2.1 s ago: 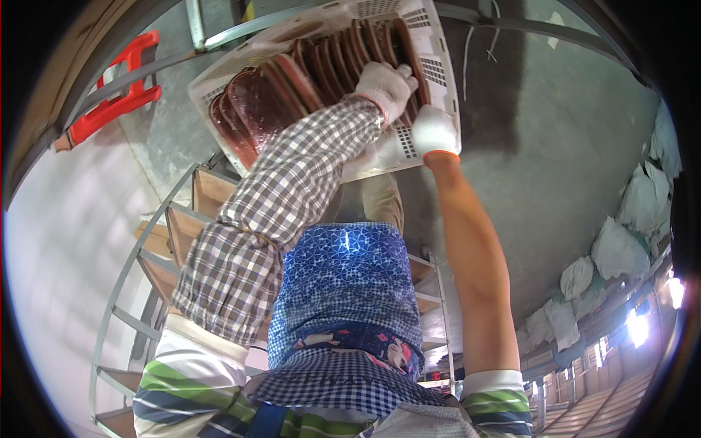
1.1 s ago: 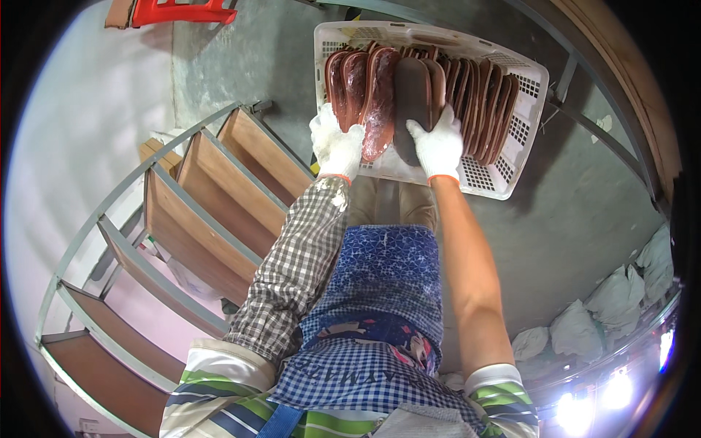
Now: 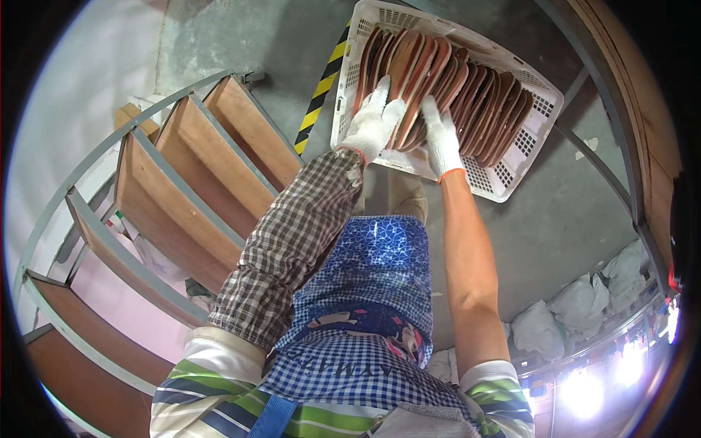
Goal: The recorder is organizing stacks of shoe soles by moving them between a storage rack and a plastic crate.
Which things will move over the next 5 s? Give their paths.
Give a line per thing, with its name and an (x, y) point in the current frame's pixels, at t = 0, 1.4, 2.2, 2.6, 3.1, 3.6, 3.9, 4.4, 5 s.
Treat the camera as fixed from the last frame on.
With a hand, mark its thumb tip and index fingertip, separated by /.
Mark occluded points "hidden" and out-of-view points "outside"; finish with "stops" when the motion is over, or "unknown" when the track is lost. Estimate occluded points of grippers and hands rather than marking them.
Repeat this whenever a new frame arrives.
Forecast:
stack of brown shoe soles: (418, 90) (513, 118) (504, 122) stops
left hand: (400, 104)/(383, 82) (501, 148)/(481, 120) (489, 146)/(474, 107) (486, 155)/(462, 110) (346, 175)/(338, 156) (261, 176)/(255, 146) (155, 299)/(138, 269) outside outside
right hand: (428, 98)/(431, 102) (502, 144)/(516, 137) (505, 138)/(515, 140) (512, 145)/(524, 151) (484, 204)/(489, 203) (402, 92)/(408, 104) unknown

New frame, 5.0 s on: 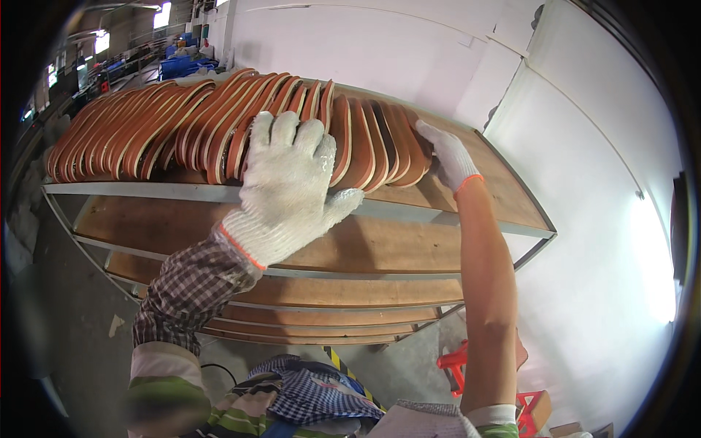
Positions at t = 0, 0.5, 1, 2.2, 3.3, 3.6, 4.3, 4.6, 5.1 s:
stack of brown shoe soles: (376, 142) (382, 147) (390, 152) (422, 207) (423, 363) (403, 376) (354, 421) (339, 431) outside
left hand: (347, 195)/(328, 147) (364, 193)/(328, 145) (387, 151)/(342, 141) (385, 229)/(351, 180) (412, 330)/(423, 330) (411, 360)/(412, 370) (383, 408)/(372, 419) (370, 427)/(357, 434) outside
right hand: (422, 121)/(411, 131) (427, 129)/(410, 136) (428, 135)/(421, 140) (434, 269)/(447, 239) (435, 390)/(467, 382) (397, 412)/(435, 398) (369, 428)/outside outside outside

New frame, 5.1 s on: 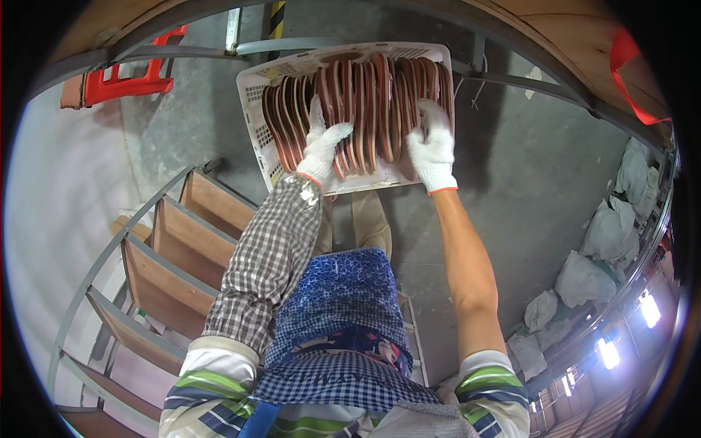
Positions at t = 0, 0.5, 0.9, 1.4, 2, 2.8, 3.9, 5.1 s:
stack of brown shoe soles: (424, 90) (432, 110) (420, 109) stops
stack of brown shoe soles: (356, 112) (367, 114) (364, 114) (358, 118) (354, 118) (354, 126) (360, 116) (360, 124)
left hand: (344, 126)/(316, 96) (359, 127)/(325, 102) (358, 131)/(318, 105) (352, 144)/(320, 114) (351, 144)/(316, 108) (362, 158)/(330, 117) (357, 146)/(323, 113) (346, 152)/(320, 120)
right hand: (419, 131)/(420, 102) (449, 112)/(453, 113) (385, 69)/(383, 53) (380, 68)/(385, 59) (401, 179)/(416, 184) (331, 86)/(356, 54) (367, 139)/(393, 107) (434, 131)/(459, 115)

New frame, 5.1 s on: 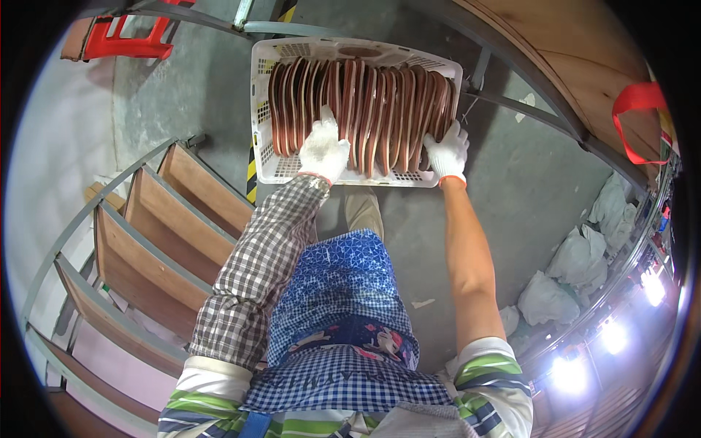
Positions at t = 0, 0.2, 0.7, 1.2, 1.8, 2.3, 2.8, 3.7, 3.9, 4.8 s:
left hand: (344, 142)/(322, 106) (335, 140)/(314, 106) (341, 141)/(318, 108) (334, 146)/(308, 122) (288, 221)/(268, 207) (200, 339)/(178, 333) outside outside outside outside
right hand: (430, 135)/(455, 124) (438, 95)/(474, 81) (394, 87)/(415, 61) (402, 125)/(426, 100) (360, 157)/(364, 135) (110, 372)/(87, 346) outside outside outside outside

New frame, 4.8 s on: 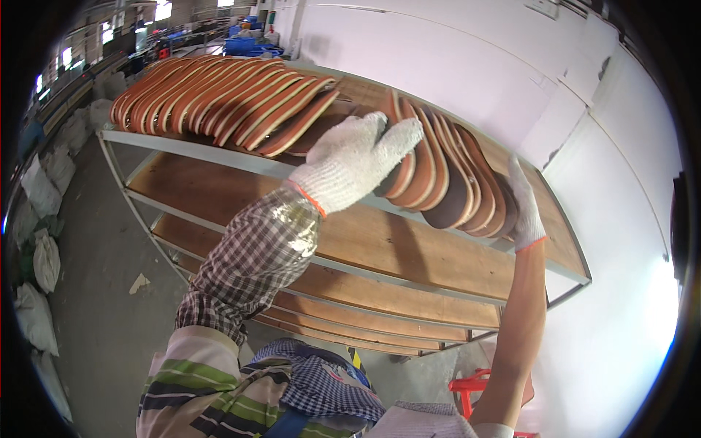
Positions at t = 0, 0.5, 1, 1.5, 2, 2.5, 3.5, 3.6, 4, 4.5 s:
stack of brown shoe soles: (447, 170) (520, 182) (487, 343) (461, 386) (456, 426) outside (388, 405) (379, 403) (363, 400) (376, 411)
left hand: (417, 130)/(384, 138) (464, 154)/(451, 112) (465, 282)/(499, 301) (450, 365)/(459, 391) unknown
right hand: (513, 154)/(477, 171) (563, 209)/(566, 182) (511, 385)/(538, 375) (501, 428)/(515, 417) outside outside (393, 412)/outside (386, 415)/outside (375, 418)/(361, 430) (386, 434)/(373, 436)

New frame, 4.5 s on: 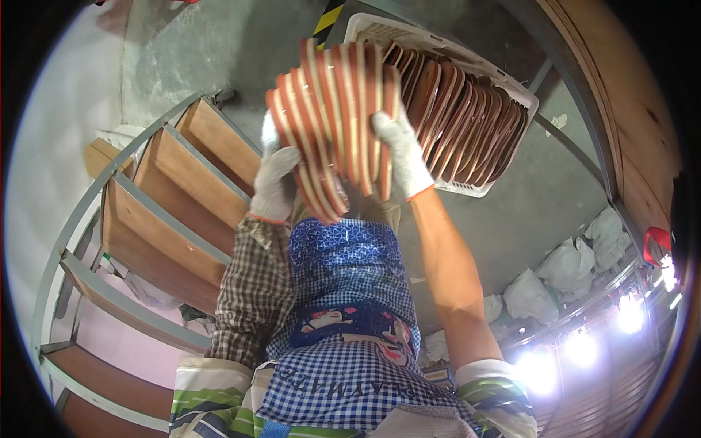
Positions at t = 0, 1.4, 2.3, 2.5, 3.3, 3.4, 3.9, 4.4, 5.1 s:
stack of brown shoe soles: (334, 126) (387, 86) (385, 86) (385, 90) (375, 84) (376, 86) (380, 93) (394, 73) (393, 90)
pair of brown shoe soles: hidden (355, 110) (321, 131) (332, 137) (336, 135) (338, 137) (330, 137) (358, 175) (433, 143)
left hand: (295, 147)/(290, 108) (380, 105)/(329, 65) (335, 120)/(316, 79) (343, 123)/(317, 91) (348, 126)/(307, 106) (348, 125)/(306, 107) (337, 125)/(311, 104) (374, 179)/(345, 127) (372, 102)/(336, 78)
right hand: (374, 116)/(385, 92) (404, 89)/(418, 90) (415, 74)/(420, 52) (375, 29)/(379, 15) (365, 56)/(374, 23) (366, 59)/(379, 29) (359, 59)/(381, 27) (360, 151)/(387, 129) (452, 100)/(466, 89)

